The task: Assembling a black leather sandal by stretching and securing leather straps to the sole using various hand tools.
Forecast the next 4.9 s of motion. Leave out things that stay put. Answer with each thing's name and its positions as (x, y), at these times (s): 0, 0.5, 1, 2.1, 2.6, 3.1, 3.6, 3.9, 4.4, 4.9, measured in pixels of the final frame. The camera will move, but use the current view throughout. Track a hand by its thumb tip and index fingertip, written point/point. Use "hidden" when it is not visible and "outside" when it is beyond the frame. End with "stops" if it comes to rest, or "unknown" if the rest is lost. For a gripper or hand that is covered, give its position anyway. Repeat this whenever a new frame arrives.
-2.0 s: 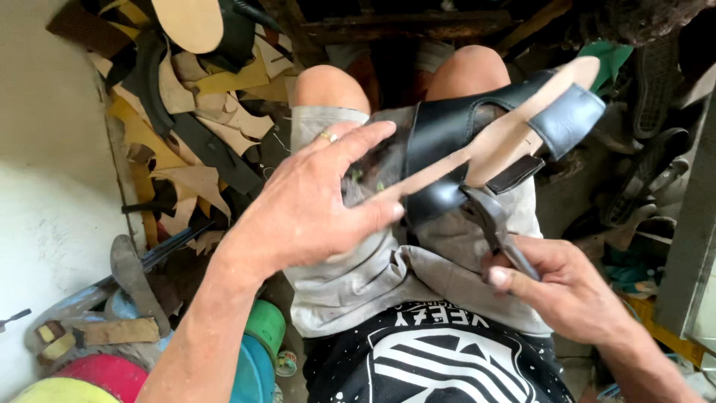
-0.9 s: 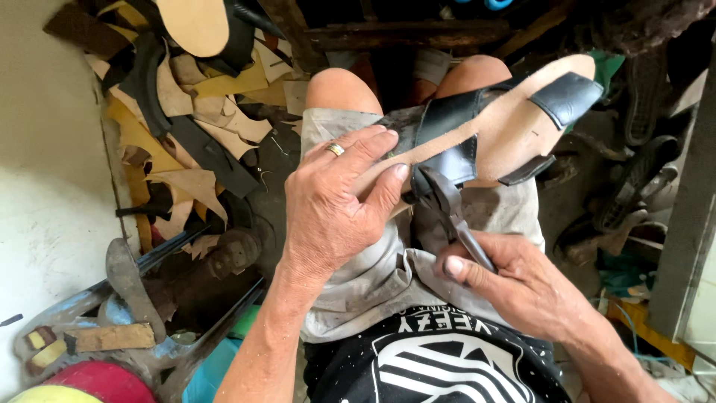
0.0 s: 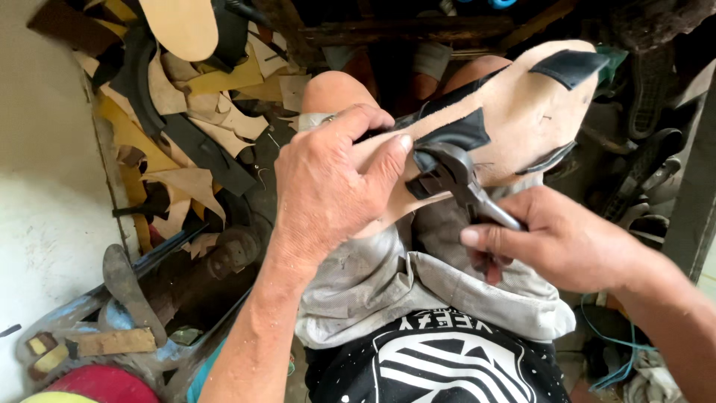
black leather sandal with tan sole on a last: (470, 140) (468, 134) (476, 146) (463, 212) (432, 200) (439, 193) (429, 195) (428, 198) (432, 205) (437, 193)
metal lasting pliers: (472, 195) (470, 166) (483, 200) (608, 129) outside hidden hidden hidden hidden hidden
green utility knife: hidden hidden hidden outside outside (650, 32) (604, 156) (580, 219) (571, 312) (530, 312)
left hand: (403, 139)/(392, 129) (398, 113)/(389, 120) (415, 149)/(427, 133) (420, 272)/(401, 276) (405, 256)/(384, 262) (410, 246)/(393, 257) (402, 246)/(391, 259) (402, 261)/(395, 252) (412, 264)/(436, 252) (444, 229)/(431, 221)
right hand: (466, 241)/(478, 275) (466, 213)/(490, 239) (488, 254)/(497, 281) (607, 176)/(643, 192) outside unknown

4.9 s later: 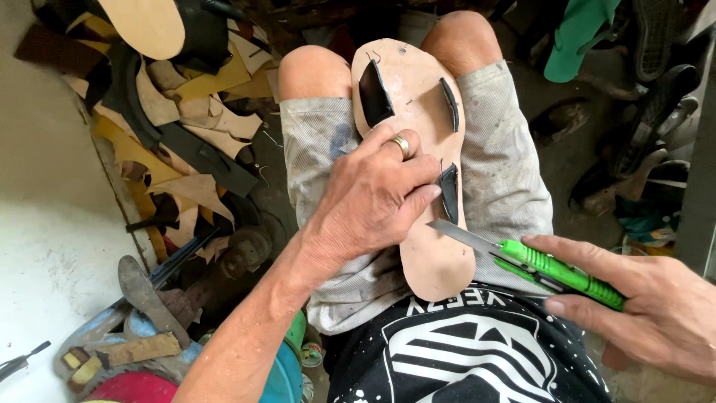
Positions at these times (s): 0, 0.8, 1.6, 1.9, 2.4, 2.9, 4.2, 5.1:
green utility knife: (543, 269) (516, 258) (515, 248) (505, 244) (516, 249) (495, 253) (480, 250) (479, 251)
left hand: (435, 189)/(421, 182) (438, 186)/(415, 178) (403, 234)/(398, 248) (404, 235)/(394, 250) (405, 232)/(398, 247) (405, 234)/(394, 250) (410, 233)/(399, 250) (413, 234)/(401, 252)
right hand: (556, 305)/(529, 238) (529, 293)/(503, 232) (529, 276)/(487, 222) (515, 268)/(470, 215) (528, 270)/(479, 220) (502, 276)/(462, 226) (487, 271)/(449, 225) (488, 275)/(453, 227)

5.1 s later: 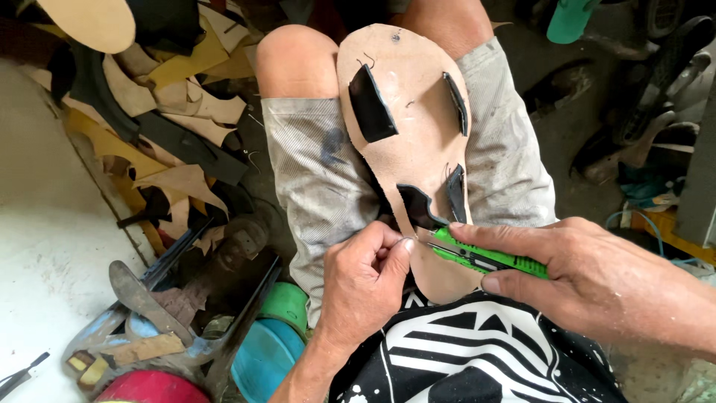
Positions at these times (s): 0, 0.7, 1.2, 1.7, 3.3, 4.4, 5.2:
black leather sandal with tan sole on a last: (414, 162) (414, 175) (420, 159) (442, 144) (430, 88) (448, 89) (438, 70)
metal lasting pliers: hidden outside outside outside hidden (458, 206) (439, 189)
green utility knife: (479, 253) outside hidden hidden hidden hidden hidden
left hand: (407, 241)/(395, 262) (445, 262)/(386, 214) (468, 233)/(400, 154) (454, 262)/(399, 129) (343, 113)/(320, 106) (359, 150)/(344, 107) (357, 117)/(359, 100)
right hand: (490, 283)/(450, 229) outside unknown

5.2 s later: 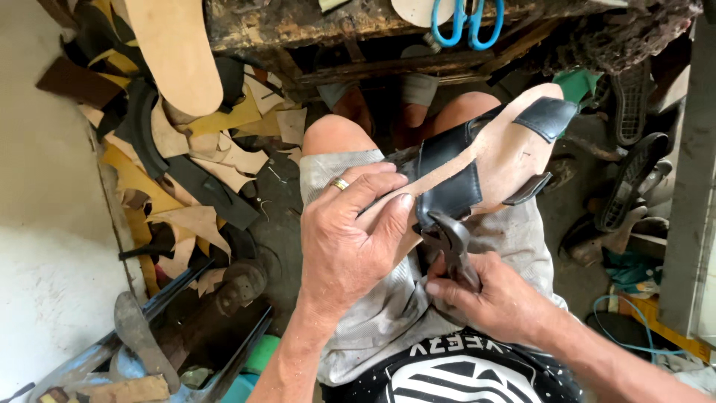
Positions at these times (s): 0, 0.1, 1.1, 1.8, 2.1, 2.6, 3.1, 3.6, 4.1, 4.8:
black leather sandal with tan sole on a last: (464, 170) (463, 166) (478, 176) (469, 187) (453, 187) (459, 191) (455, 191) (463, 193) (490, 188) (484, 201)
metal lasting pliers: (456, 252) (458, 252) (449, 268) (611, 138) (502, 134) (508, 134) (506, 145) (506, 172) (506, 240) (519, 286)
left hand: (404, 194)/(405, 182) (405, 192)/(406, 180) (425, 219)/(411, 182) (420, 193)/(408, 176) (406, 191)/(406, 171) (433, 238)/(417, 179) (411, 230)/(425, 202) (426, 233)/(426, 225) (448, 256)/(459, 199) (441, 268)/(443, 210)
right hand: (429, 285)/(438, 295) (438, 285)/(441, 289) (428, 295)/(431, 298) (544, 194)/(549, 191) (472, 169)/(490, 138) (473, 170)/(482, 129) (477, 175)/(511, 172) (479, 202)/(508, 185) (499, 235)/(513, 221) (498, 292)/(516, 266)

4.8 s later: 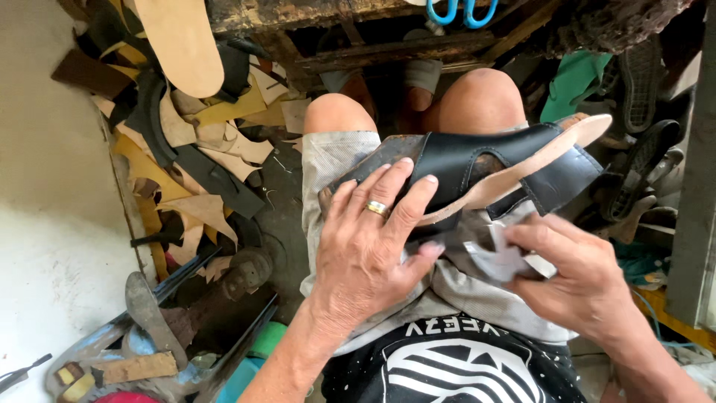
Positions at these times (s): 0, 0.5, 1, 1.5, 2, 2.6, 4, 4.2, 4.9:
black leather sandal with tan sole on a last: (470, 170) (477, 160) (467, 157) (466, 155) (456, 186) (457, 149) (486, 156) (475, 166) (463, 176)
metal lasting pliers: (506, 255) (505, 280) (498, 234) (493, 222) (495, 217) (490, 194) (489, 239) (490, 250) (585, 185)
left hand: (429, 239)/(430, 179) (441, 212)/(420, 159) (436, 201)/(412, 159) (450, 206)/(423, 152) (546, 138)/(601, 46) (532, 121)/(583, 23) (447, 207)/(439, 134) (441, 217)/(434, 141) (427, 225)/(438, 146)
right hand: (489, 266)/(506, 239) (503, 323)/(496, 275) (489, 277)/(473, 272) (484, 259)/(507, 278) (482, 244)/(519, 268) (485, 221)/(497, 223) (480, 264)/(512, 286) (479, 274)/(515, 294) (524, 245)/(604, 249)

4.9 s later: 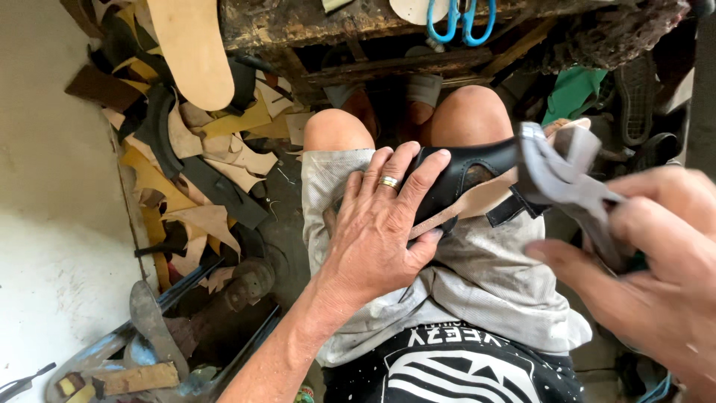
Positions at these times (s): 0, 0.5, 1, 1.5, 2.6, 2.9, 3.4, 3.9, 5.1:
black leather sandal with tan sole on a last: (464, 185) (446, 190) (432, 187) (423, 192) stops
metal lasting pliers: (582, 193) (459, 141) (470, 124) (474, 128) (481, 133) (477, 131) stops
pale yellow block: (337, 4) (337, 4) (337, 4) (337, 4) outside outside hidden hidden hidden
left hand: (430, 232)/(440, 156) (434, 237)/(432, 156) (394, 209)/(397, 141) (313, 16)/outside outside outside outside outside outside
right hand: (525, 250)/(602, 254) (434, 213)/(505, 165) (442, 215)/(507, 153) (444, 220)/(511, 159) (449, 218)/(521, 163) (448, 217)/(520, 163) (446, 212)/(516, 163) stops

